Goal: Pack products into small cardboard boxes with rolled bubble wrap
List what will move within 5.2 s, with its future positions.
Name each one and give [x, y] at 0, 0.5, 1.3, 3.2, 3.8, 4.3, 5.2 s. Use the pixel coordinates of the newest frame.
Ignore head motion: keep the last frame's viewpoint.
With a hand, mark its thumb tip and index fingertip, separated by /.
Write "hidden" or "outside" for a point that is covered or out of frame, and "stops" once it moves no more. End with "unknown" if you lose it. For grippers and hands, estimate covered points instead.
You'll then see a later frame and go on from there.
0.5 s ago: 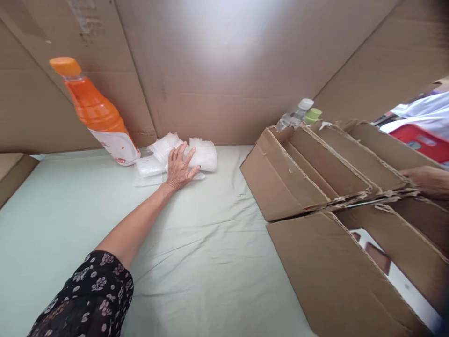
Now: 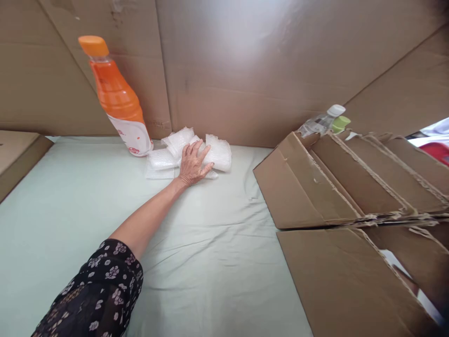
small cardboard box with white carton: [361, 284] [361, 284] [361, 284] [225, 266] [153, 234] [154, 189] [155, 186]
bubble wrap strip: hidden hidden [202, 135] [202, 135] [202, 135] [202, 135] [260, 239]
left hand: [213, 164]/[209, 148] [190, 148]/[178, 131] [191, 154]/[193, 145] outside/[97, 286] [105, 281]/[102, 254] [135, 221]/[126, 209] [133, 220]/[124, 206]

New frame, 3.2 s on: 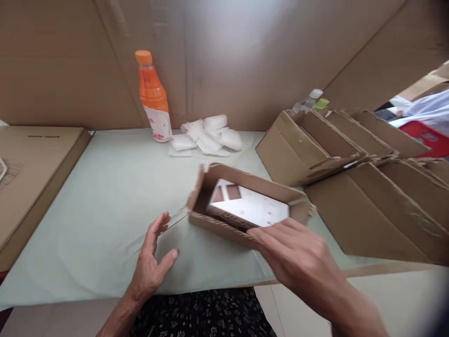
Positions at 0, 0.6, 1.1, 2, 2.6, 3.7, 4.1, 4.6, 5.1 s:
small cardboard box with white carton: [246, 208] [187, 197] [183, 166] [185, 161] [190, 157] stops
bubble wrap strip: [215, 122] [215, 122] [215, 122] [270, 179] [220, 221] [224, 237] [227, 231] [227, 225] [227, 227]
left hand: [175, 246]/[165, 216] [165, 218]/[155, 208] [175, 185]/[164, 181] [174, 184]/[163, 177] [198, 233]/[191, 213] [212, 265]/[218, 248] [218, 246]/[221, 221] [222, 242]/[226, 225] [209, 241]/[214, 230]
right hand: [259, 241]/[252, 243] [221, 215]/[220, 200] [234, 168]/[229, 159] [285, 179]/[281, 177] [249, 212]/[243, 209] [243, 202]/[240, 195] [230, 281]/[227, 261] [229, 272]/[223, 266] [235, 262]/[233, 250]

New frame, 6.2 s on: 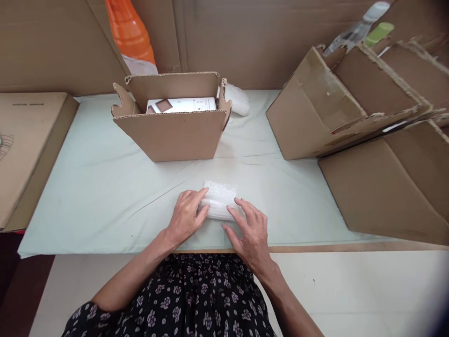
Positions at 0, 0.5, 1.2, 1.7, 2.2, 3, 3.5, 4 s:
small cardboard box with white carton: [175, 120] [175, 120] [175, 120] [175, 120] [175, 120] [182, 120] [162, 165] [140, 158]
bubble wrap strip: [220, 201] [210, 204] [211, 213] [142, 79] [145, 112] [146, 112] [126, 177] [114, 181]
left hand: [205, 205]/[209, 191] [210, 216]/[212, 201] [198, 221]/[207, 208] [155, 158]/[132, 133] [157, 164]/[139, 138] [152, 144]/[143, 125] [149, 217]/[133, 196] [139, 201]/[96, 177]
right hand: [227, 220]/[224, 207] [219, 216]/[215, 207] [216, 210]/[211, 204] [139, 57]/[140, 66] [141, 94]/[134, 104] [210, 133]/[217, 125] [200, 166]/[202, 155] [173, 168]/[180, 150]

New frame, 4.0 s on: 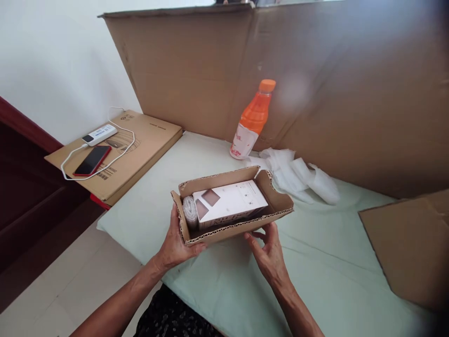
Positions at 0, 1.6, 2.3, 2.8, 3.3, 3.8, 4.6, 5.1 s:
small cardboard box with white carton: [228, 208] [173, 122] stops
small cardboard box with red snack packets: [410, 245] [410, 245] outside [338, 273] [270, 230] [248, 188] [249, 185] [271, 193]
bubble wrap strip: [324, 185] [324, 185] [324, 185] [324, 185] [324, 185] [329, 187] [323, 246] [314, 244]
right hand: [247, 229]/[256, 213] [205, 205]/[204, 187] outside outside [343, 282]/[317, 253] [335, 202]/[343, 193] [372, 303]/[359, 283] [334, 243]/[333, 234]

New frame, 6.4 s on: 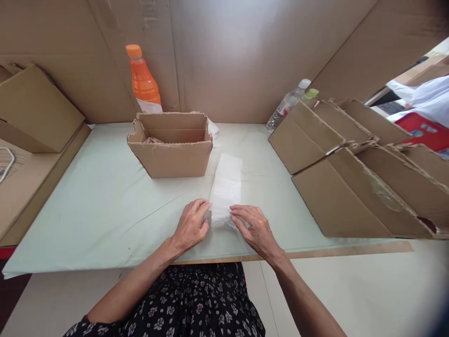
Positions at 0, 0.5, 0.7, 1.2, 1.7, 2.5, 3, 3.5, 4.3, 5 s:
bubble wrap strip: [226, 190] [226, 197] [226, 194] [232, 186] [230, 188] [225, 183] [224, 182] [223, 195] [222, 202] [211, 217]
left hand: [203, 219]/[212, 205] [202, 223]/[218, 217] [209, 223]/[217, 223] [215, 198]/[213, 204] [216, 205]/[216, 210] [212, 196]/[211, 201] [211, 200]/[214, 188] [212, 212]/[216, 195] [208, 210]/[210, 198] [209, 222]/[202, 198]
right hand: [233, 215]/[228, 215] [240, 229]/[233, 221] [236, 228]/[229, 222] [246, 220]/[240, 212] [241, 186]/[238, 181] [238, 183]/[235, 177] [227, 210]/[221, 207] [236, 217]/[231, 210] [226, 224]/[220, 213] [214, 226]/[213, 207]

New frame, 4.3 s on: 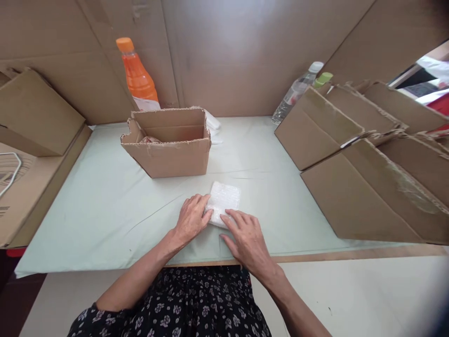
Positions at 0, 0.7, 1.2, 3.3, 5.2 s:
small cardboard box with red snack packets: [169, 143] [169, 143] [169, 143] [142, 184] outside
bubble wrap strip: [223, 203] [210, 219] [220, 124] [135, 172] hidden
left hand: [208, 211]/[210, 199] [209, 224]/[201, 199] [148, 163]/[126, 133] [127, 230]/[96, 209] [29, 210]/outside
right hand: [227, 226]/[221, 215] [213, 229]/[213, 208] [217, 132]/[219, 137] [160, 186]/[166, 178] [124, 199]/[114, 195]

